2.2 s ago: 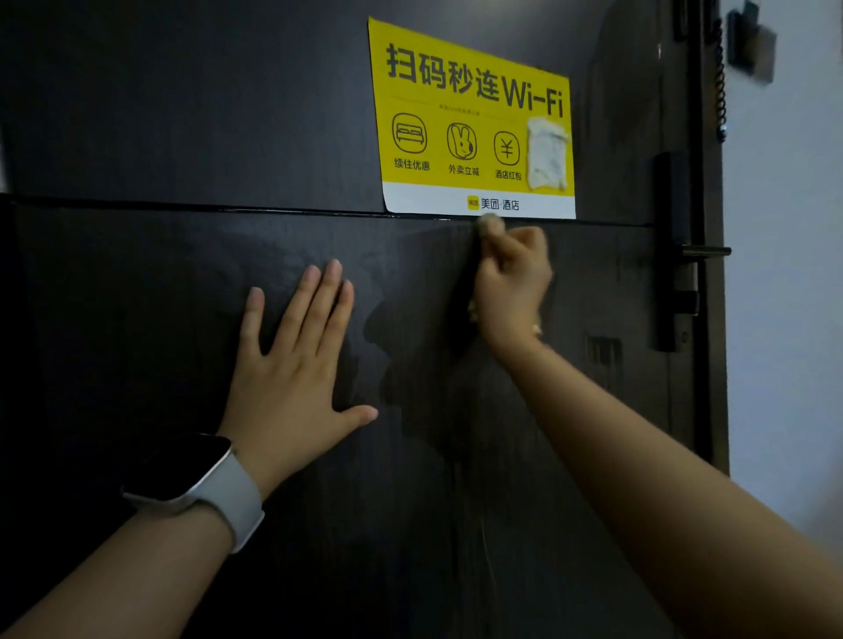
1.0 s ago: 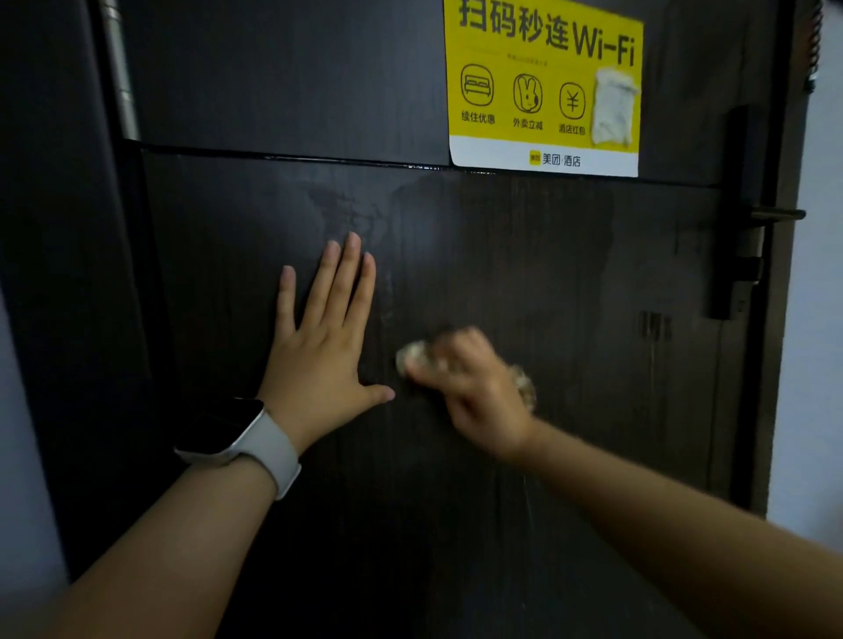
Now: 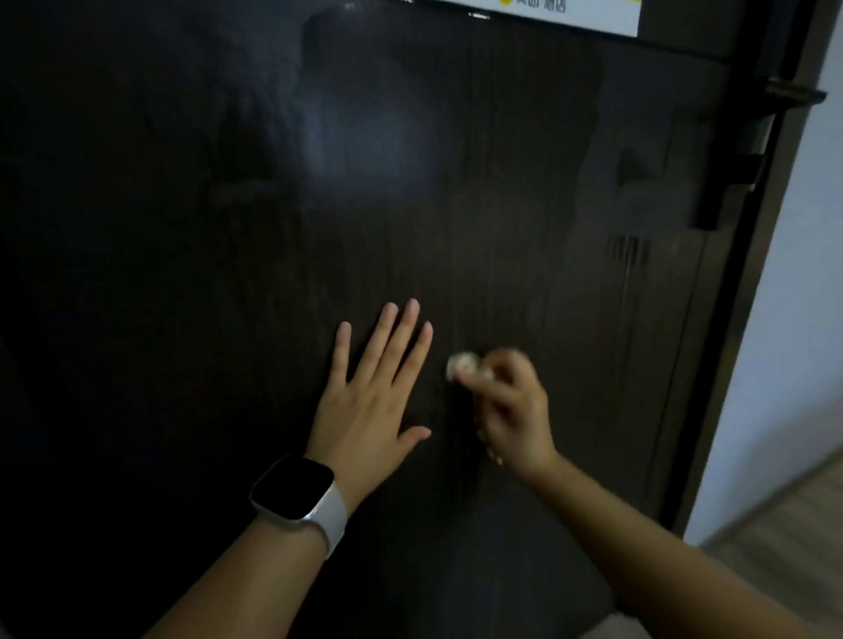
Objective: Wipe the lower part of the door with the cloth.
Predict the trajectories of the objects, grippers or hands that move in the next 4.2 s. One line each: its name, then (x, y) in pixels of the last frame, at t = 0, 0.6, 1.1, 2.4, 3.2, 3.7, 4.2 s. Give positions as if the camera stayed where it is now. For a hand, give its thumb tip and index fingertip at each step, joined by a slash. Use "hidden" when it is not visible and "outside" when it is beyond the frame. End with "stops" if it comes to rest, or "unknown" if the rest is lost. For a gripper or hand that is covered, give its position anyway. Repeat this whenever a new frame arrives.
green checkered cloth: (465, 366) (491, 461) (501, 486) (504, 399) (491, 385) (490, 465) (477, 530)
left hand: (420, 430)/(418, 319) (424, 424)/(421, 319) (421, 425)/(422, 318) (418, 428)/(421, 319) (390, 519)/(399, 415) (398, 508)/(398, 417) (403, 516)/(418, 438)
right hand: (479, 383)/(458, 361) (494, 478)/(480, 456) (505, 498)/(490, 482) (516, 397)/(497, 393) (503, 382)/(490, 377) (490, 433)/(483, 421) (488, 487)/(481, 467)

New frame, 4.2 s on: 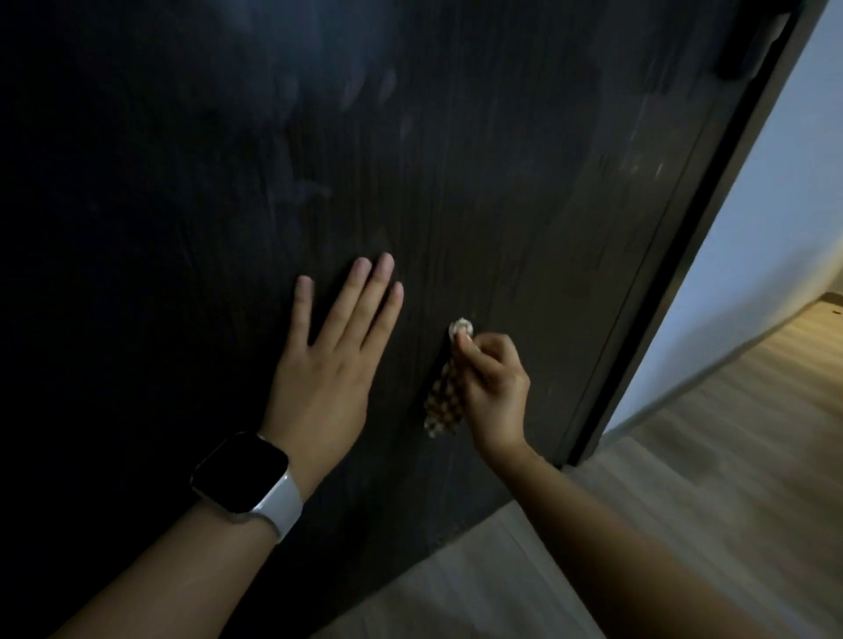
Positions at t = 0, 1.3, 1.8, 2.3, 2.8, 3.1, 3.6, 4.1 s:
green checkered cloth: (447, 390) (435, 493) (421, 513) (417, 513) (421, 538) (412, 535) stops
left hand: (367, 373)/(390, 275) (385, 421)/(417, 342) (413, 479)/(442, 405) (401, 472)/(443, 410) stops
right hand: (462, 347)/(455, 326) (458, 465)/(458, 464) (446, 486)/(451, 483) (440, 486)/(444, 484) (440, 516)/(443, 512) (435, 508)/(438, 506) stops

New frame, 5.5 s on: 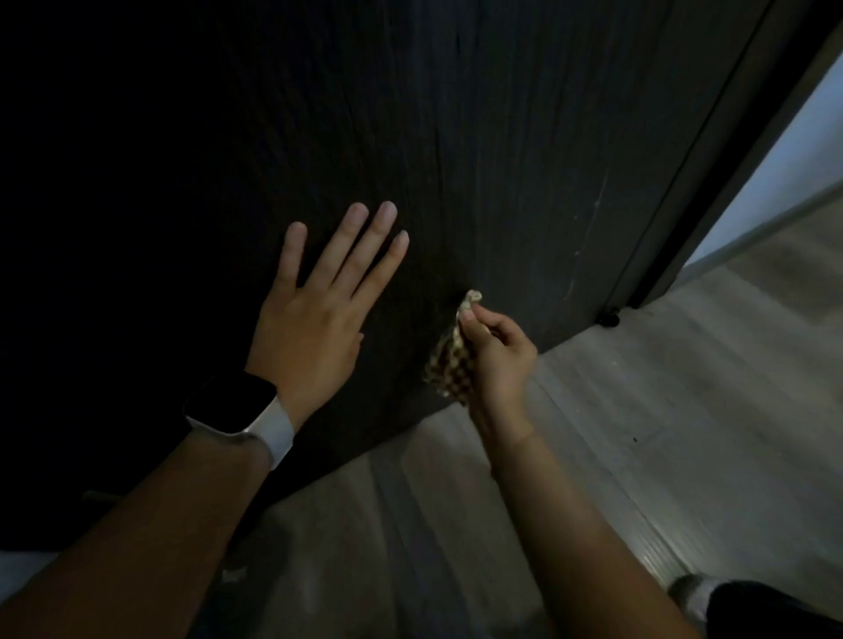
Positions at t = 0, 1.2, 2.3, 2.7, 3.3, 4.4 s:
green checkered cloth: (452, 358) outside outside (279, 611) (495, 389) (436, 342)
left hand: (358, 328)/(398, 226) outside outside/(40, 489) (234, 539)/(270, 537) (336, 377)/(341, 333) (353, 329)/(363, 225)
right hand: (464, 315)/(466, 309) (395, 584)/(376, 470) outside outside/(212, 523) (491, 349)/(504, 347) (460, 321)/(466, 320)

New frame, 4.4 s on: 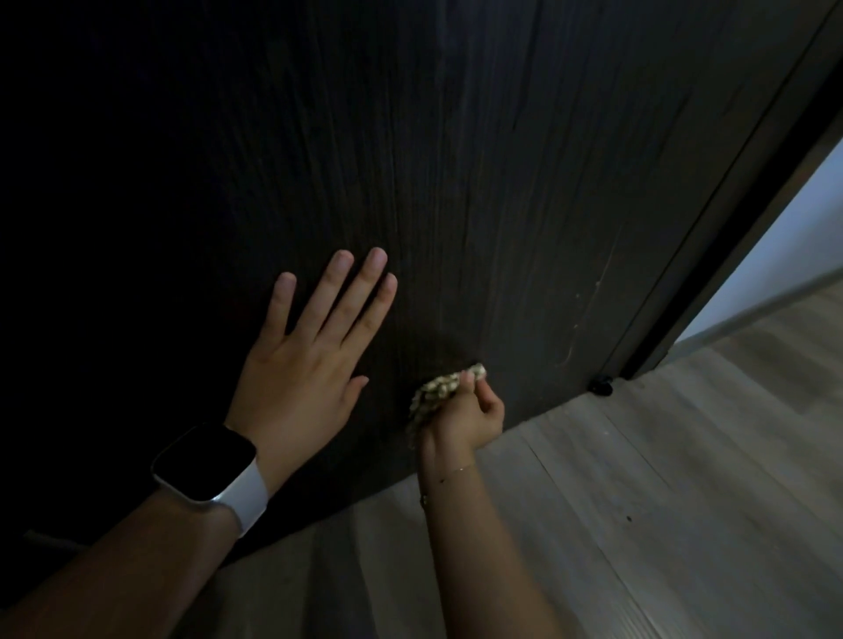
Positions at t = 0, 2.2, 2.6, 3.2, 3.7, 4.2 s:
green checkered cloth: (436, 395) (516, 316) (470, 175) (493, 180) (676, 60) hidden
left hand: (356, 374)/(384, 270) (347, 379)/(379, 269) (348, 376)/(380, 268) (348, 375)/(374, 267) (365, 399)/(378, 288) unknown
right hand: (463, 375)/(470, 375) (538, 288)/(550, 290) (483, 165)/(501, 147) (518, 153)/(523, 145) outside unknown

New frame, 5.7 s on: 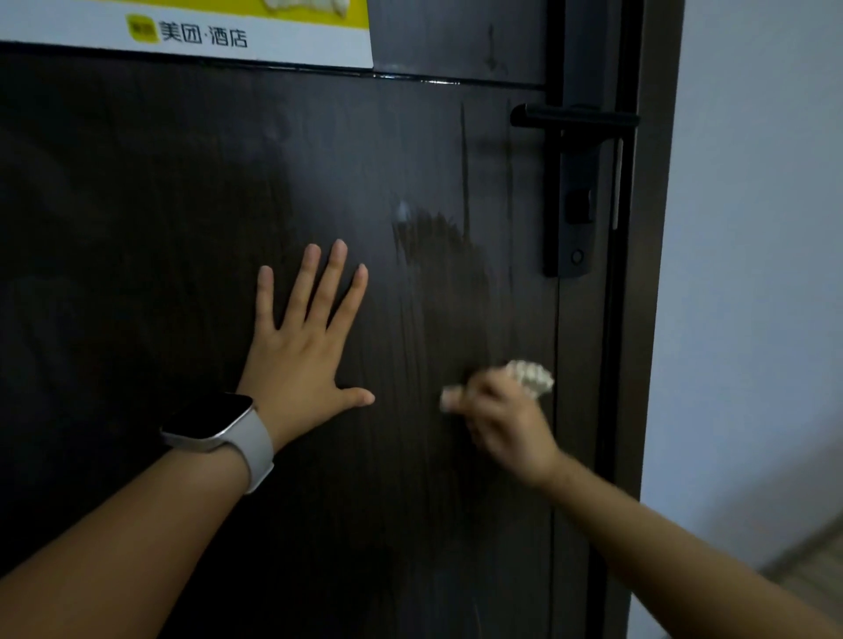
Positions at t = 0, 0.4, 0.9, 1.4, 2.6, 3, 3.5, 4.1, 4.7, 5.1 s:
green checkered cloth: (516, 379) (471, 360) (456, 344) (434, 304) (507, 176) (457, 199) (365, 193) (417, 342) (373, 285) (521, 95)
left hand: (374, 395)/(355, 262) (369, 403)/(355, 263) (349, 384)/(349, 251) (297, 356)/(261, 208) (294, 360)/(256, 215) (295, 362)/(258, 216) (292, 366)/(252, 218) (299, 355)/(242, 206) (302, 354)/(239, 199) (293, 368)/(247, 216)
right hand: (460, 403)/(446, 400) (415, 392)/(391, 374) (394, 379)/(374, 366) (372, 332)/(345, 310) (506, 154)/(517, 128) (391, 172)/(377, 103) (282, 158)/(258, 90) (376, 373)/(323, 344) (387, 303)/(349, 277) (543, 30)/outside

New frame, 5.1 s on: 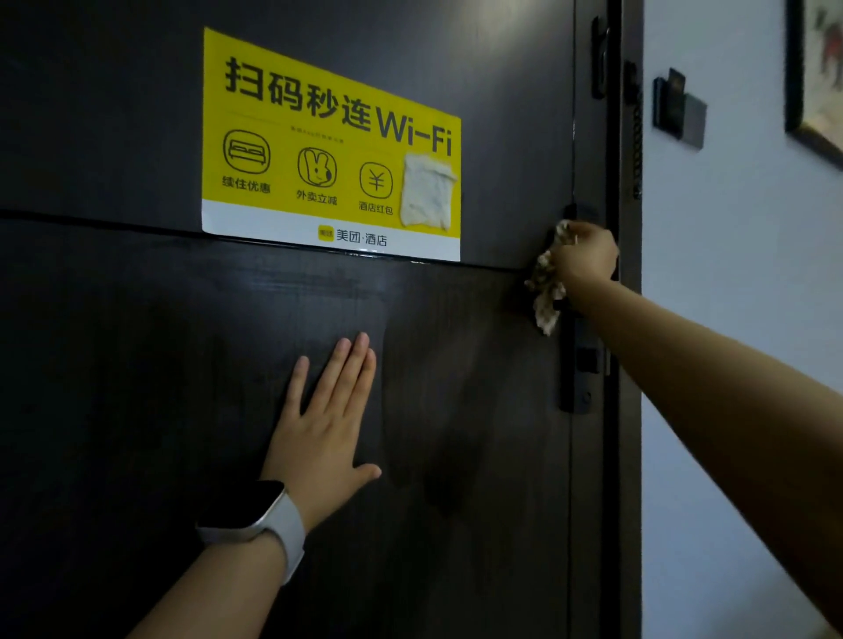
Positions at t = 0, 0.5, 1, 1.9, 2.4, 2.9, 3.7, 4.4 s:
green checkered cloth: (548, 281) (463, 279) (542, 347) (545, 332) (559, 579) (504, 515) outside outside
left hand: (368, 487)/(358, 355) (367, 494)/(357, 360) (369, 487)/(355, 356) (367, 477)/(357, 352) outside/(434, 533) outside/(435, 529) stops
right hand: (567, 248)/(570, 223) (482, 235)/(478, 217) (533, 343)/(541, 335) (553, 381)/(546, 329) (564, 614)/(553, 561) (502, 532)/(502, 523) outside outside

